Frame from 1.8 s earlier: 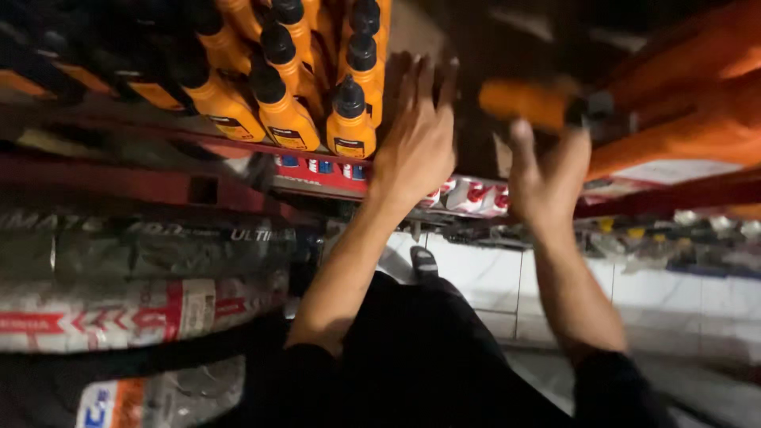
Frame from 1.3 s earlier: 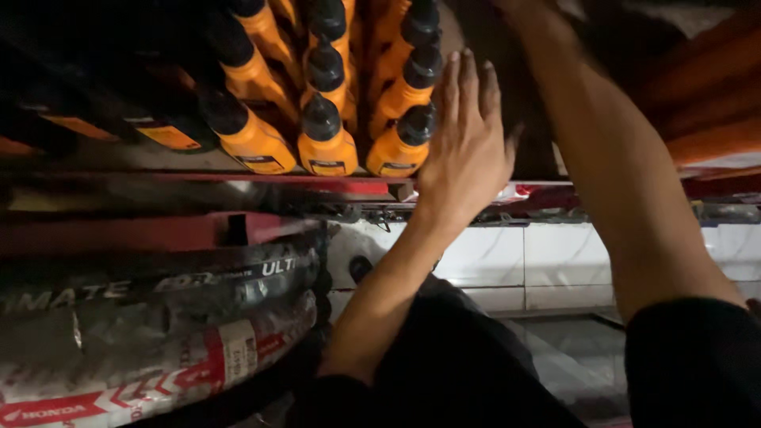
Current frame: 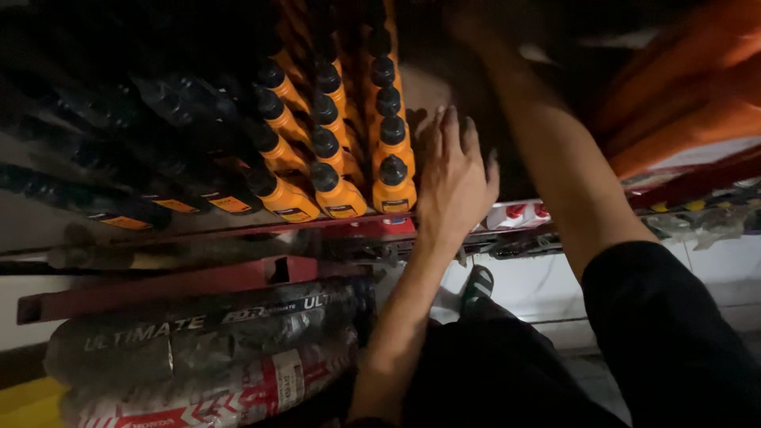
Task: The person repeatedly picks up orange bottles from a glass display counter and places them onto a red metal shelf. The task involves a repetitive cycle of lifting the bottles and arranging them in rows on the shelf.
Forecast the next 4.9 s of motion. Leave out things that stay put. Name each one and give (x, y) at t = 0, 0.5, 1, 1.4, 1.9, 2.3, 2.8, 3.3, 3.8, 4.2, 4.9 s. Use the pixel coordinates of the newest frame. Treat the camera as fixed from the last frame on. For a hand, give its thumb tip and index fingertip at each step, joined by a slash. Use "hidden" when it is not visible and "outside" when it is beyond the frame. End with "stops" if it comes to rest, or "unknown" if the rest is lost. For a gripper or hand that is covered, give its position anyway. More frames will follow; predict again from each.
left hand: (494, 154)/(466, 117) (498, 169)/(477, 121) (500, 194)/(498, 175) (530, 390)/(516, 384) outside outside outside outside outside outside outside
right hand: (432, 53)/(433, 23) (479, 151)/(474, 110) (521, 311)/(496, 299) (502, 328)/(475, 326) outside outside outside outside outside outside outside

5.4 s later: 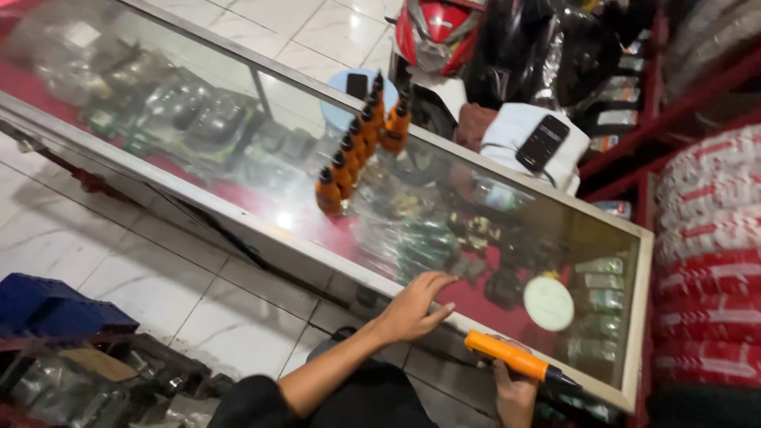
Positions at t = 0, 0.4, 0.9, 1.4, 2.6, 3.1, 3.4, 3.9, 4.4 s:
small orange bottle with black cap: (514, 357) outside outside outside outside outside outside outside outside
left hand: (452, 310)/(454, 278) (490, 309)/(484, 275) (537, 338)/(535, 306) outside outside outside outside outside outside
right hand: (493, 357)/(501, 343) (541, 426)/(547, 413) outside outside outside outside unknown

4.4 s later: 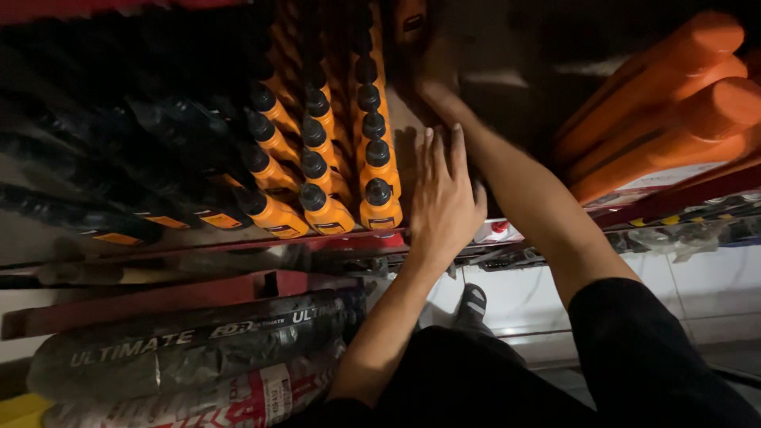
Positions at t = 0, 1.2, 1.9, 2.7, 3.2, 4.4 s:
left hand: (475, 179)/(452, 125) (456, 175)/(437, 135) (406, 393)/(405, 384) outside outside outside
right hand: (418, 26)/(434, 22) (408, 40)/(456, 32) (497, 362)/(467, 352) outside outside outside

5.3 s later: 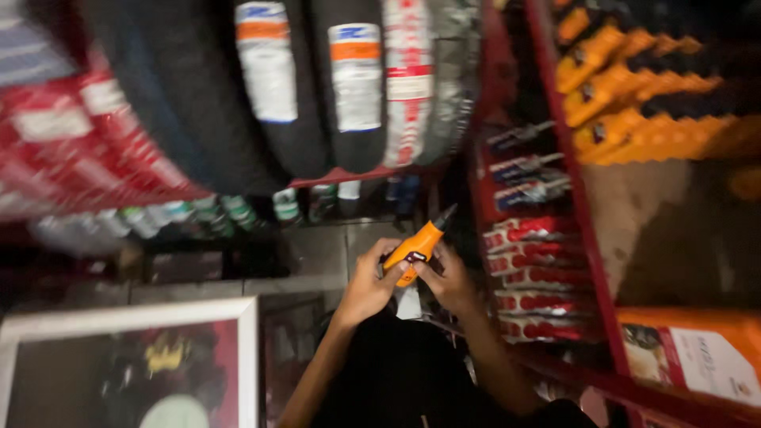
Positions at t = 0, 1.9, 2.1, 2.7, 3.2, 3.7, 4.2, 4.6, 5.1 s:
small orange bottle with black cap: (416, 246) hidden hidden hidden (745, 180) stops
left hand: (408, 265)/(405, 246) (637, 220)/(684, 188) (641, 224)/(684, 191) (648, 219)/(683, 188) (633, 222)/(667, 200) (526, 242)/(545, 217) (313, 353)/(284, 326) outside outside

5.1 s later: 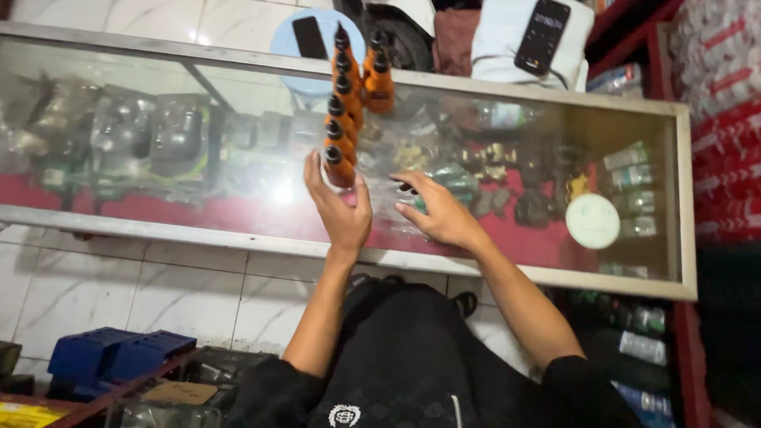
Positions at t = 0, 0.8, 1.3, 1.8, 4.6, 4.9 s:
small orange bottle with black cap: (339, 166) (467, 224) (637, 330) outside outside outside
left hand: (356, 180)/(316, 157) (448, 234)/(464, 200) (609, 327)/(663, 317) outside outside outside
right hand: (398, 208)/(394, 175) (467, 240)/(471, 210) (600, 327)/(616, 314) outside unknown

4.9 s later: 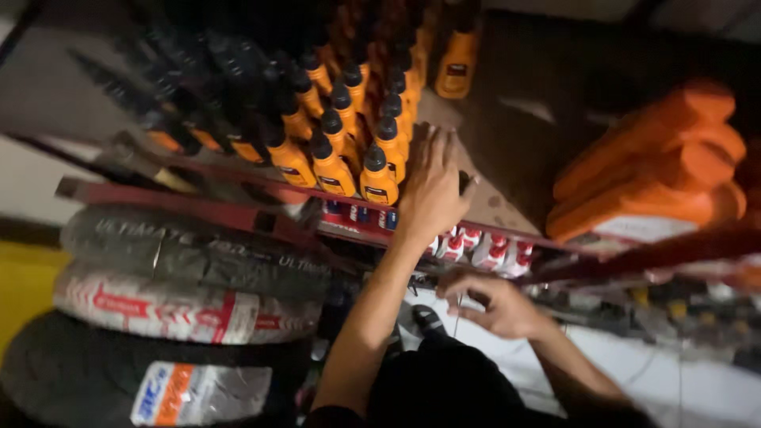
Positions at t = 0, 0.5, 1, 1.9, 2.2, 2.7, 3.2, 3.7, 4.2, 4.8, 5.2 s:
small orange bottle with black cap: outside outside outside outside outside outside outside outside outside (473, 287) (485, 287)
left hand: (474, 180)/(448, 132) (437, 282)/(426, 259) outside outside outside outside outside outside outside (484, 325)/(466, 309) (475, 262)/(468, 250)
right hand: (447, 313)/(441, 297) (441, 341)/(427, 328) (443, 426)/(436, 427) outside outside outside outside outside outside (485, 307)/(469, 284) (485, 305)/(480, 276)

